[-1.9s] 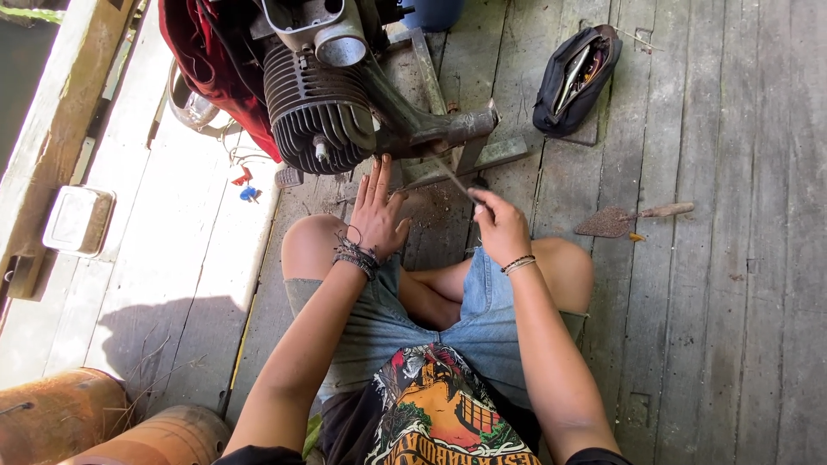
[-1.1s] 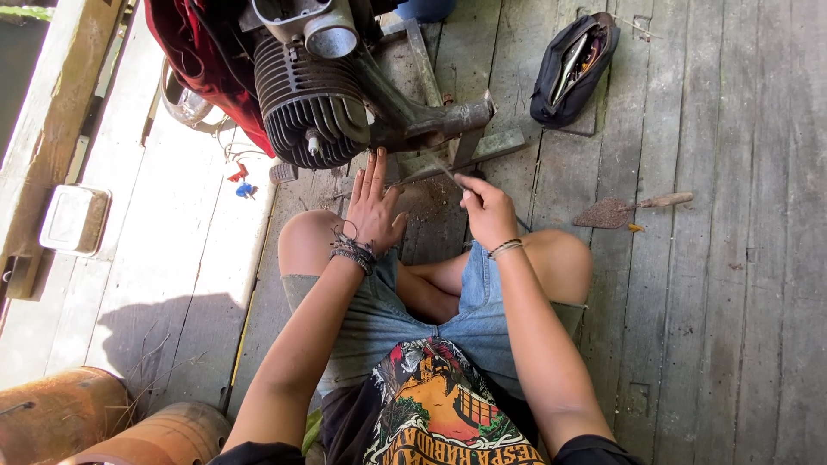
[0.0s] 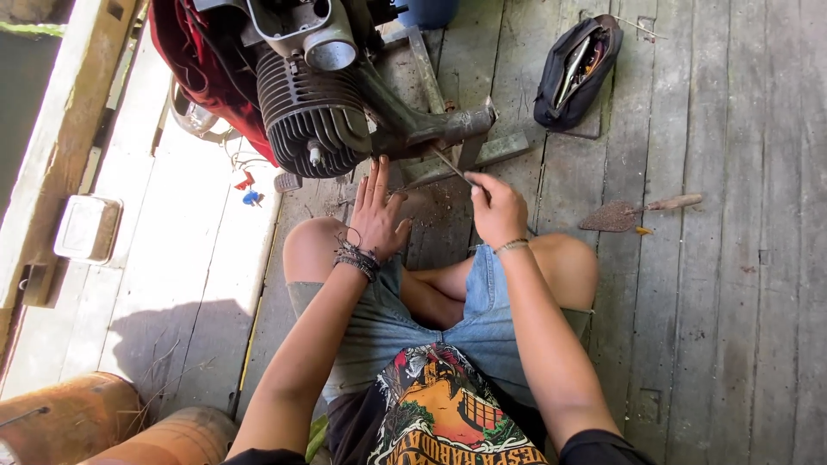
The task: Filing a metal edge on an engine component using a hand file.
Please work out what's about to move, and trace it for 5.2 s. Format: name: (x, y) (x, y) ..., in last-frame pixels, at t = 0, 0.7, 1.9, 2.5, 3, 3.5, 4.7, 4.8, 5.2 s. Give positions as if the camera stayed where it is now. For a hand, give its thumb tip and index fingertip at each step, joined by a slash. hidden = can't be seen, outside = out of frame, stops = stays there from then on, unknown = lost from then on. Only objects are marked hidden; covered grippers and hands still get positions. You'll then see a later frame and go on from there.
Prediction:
long thin metal hand file: (459, 173) (440, 162) (444, 168) (452, 191) (461, 184) (464, 187) (449, 188) (459, 180) (459, 189)
right hand: (480, 190)/(468, 176) (451, 176)/(440, 164) (462, 184)/(451, 173) (469, 204)/(456, 192) (489, 211)/(476, 198) (492, 217)/(480, 203) (476, 212)/(463, 200) (486, 206)/(474, 193) (488, 217)/(477, 204)

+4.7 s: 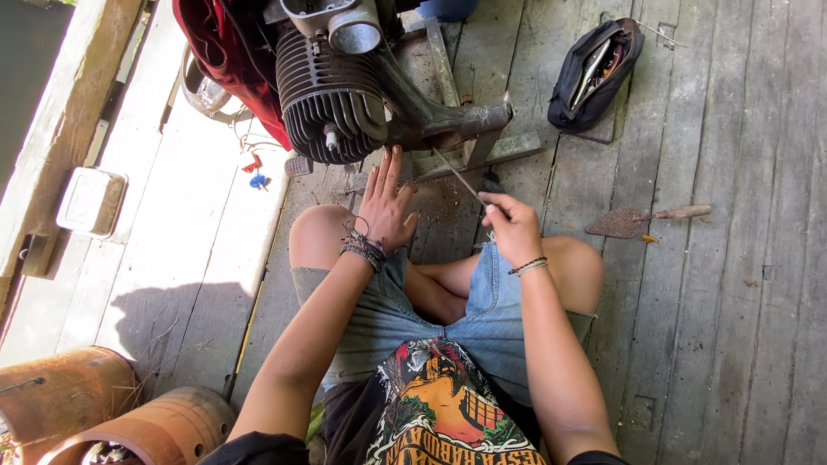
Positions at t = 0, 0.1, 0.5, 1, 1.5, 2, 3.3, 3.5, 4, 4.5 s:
long thin metal hand file: (465, 183) (476, 176) (476, 185) (468, 189) (462, 166) (473, 172) (466, 186) (460, 188) (459, 187) (472, 186)
right hand: (491, 209)/(479, 196) (502, 204)/(491, 190) (503, 215)/(492, 201) (501, 219)/(488, 205) (480, 187)/(467, 172) (495, 193)/(484, 178) (490, 215)/(480, 198) (481, 219)/(471, 202) (473, 211)/(465, 191) (489, 218)/(481, 196)

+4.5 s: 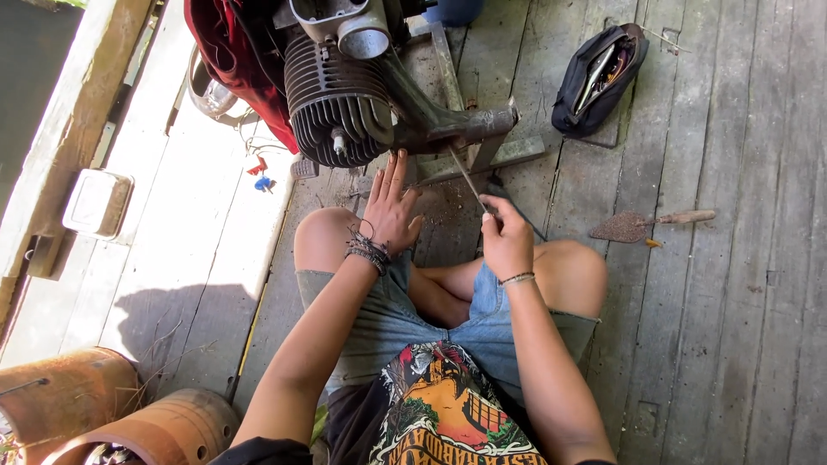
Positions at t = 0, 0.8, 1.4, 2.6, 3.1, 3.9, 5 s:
right hand: (489, 221)/(482, 198) (483, 236)/(479, 213) (472, 221)/(464, 199) (475, 217)/(468, 198) (471, 218)/(462, 199) (483, 227)/(479, 206) (475, 233)/(479, 217)

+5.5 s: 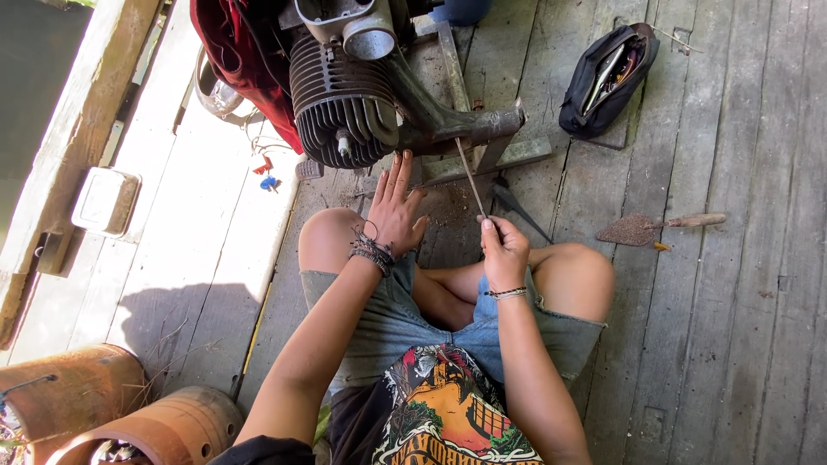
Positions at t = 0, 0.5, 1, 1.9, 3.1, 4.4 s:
right hand: (486, 221)/(481, 218) (475, 223)/(471, 217) (473, 217)/(473, 211) (467, 210)/(465, 204) (486, 205)/(483, 201) (477, 211)/(477, 204)

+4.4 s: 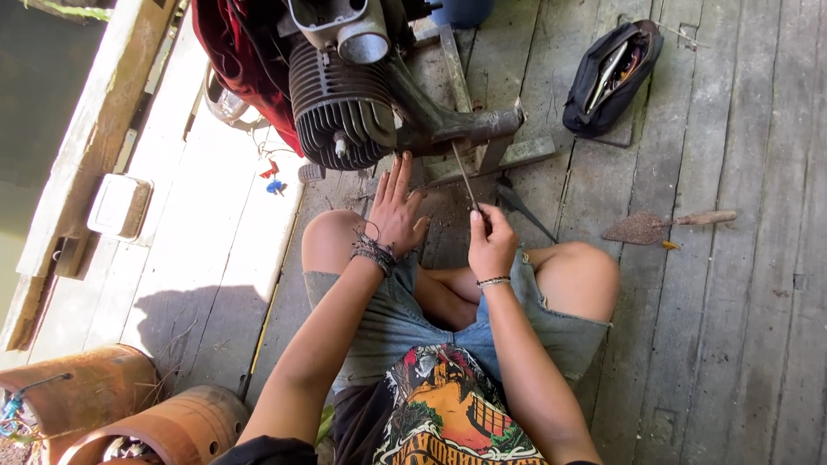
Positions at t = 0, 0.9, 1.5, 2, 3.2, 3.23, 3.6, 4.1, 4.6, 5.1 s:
long thin metal hand file: (468, 186) (473, 189) (487, 193) (490, 191) (483, 190) (482, 189) (488, 187) (482, 198) (485, 175) (483, 175)
right hand: (475, 214)/(477, 207) (484, 218)/(481, 215) (505, 220)/(505, 213) (509, 218)/(507, 212) (504, 213)/(501, 208) (506, 212)/(503, 206) (508, 210)/(505, 204) (506, 220)/(503, 214) (501, 194)/(500, 188) (501, 192)/(497, 183)

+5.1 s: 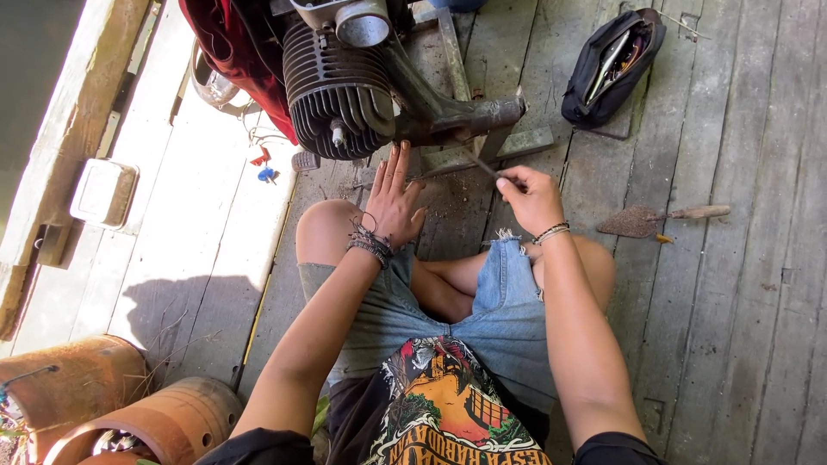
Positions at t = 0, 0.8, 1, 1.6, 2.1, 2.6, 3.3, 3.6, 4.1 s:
right hand: (502, 184)/(499, 175) (516, 184)/(512, 176) (514, 187)/(510, 179) (523, 192)/(521, 183) (521, 191)/(520, 182) (516, 187)/(512, 178) (514, 181)/(514, 170) (512, 188)/(512, 178) (515, 197)/(512, 188)

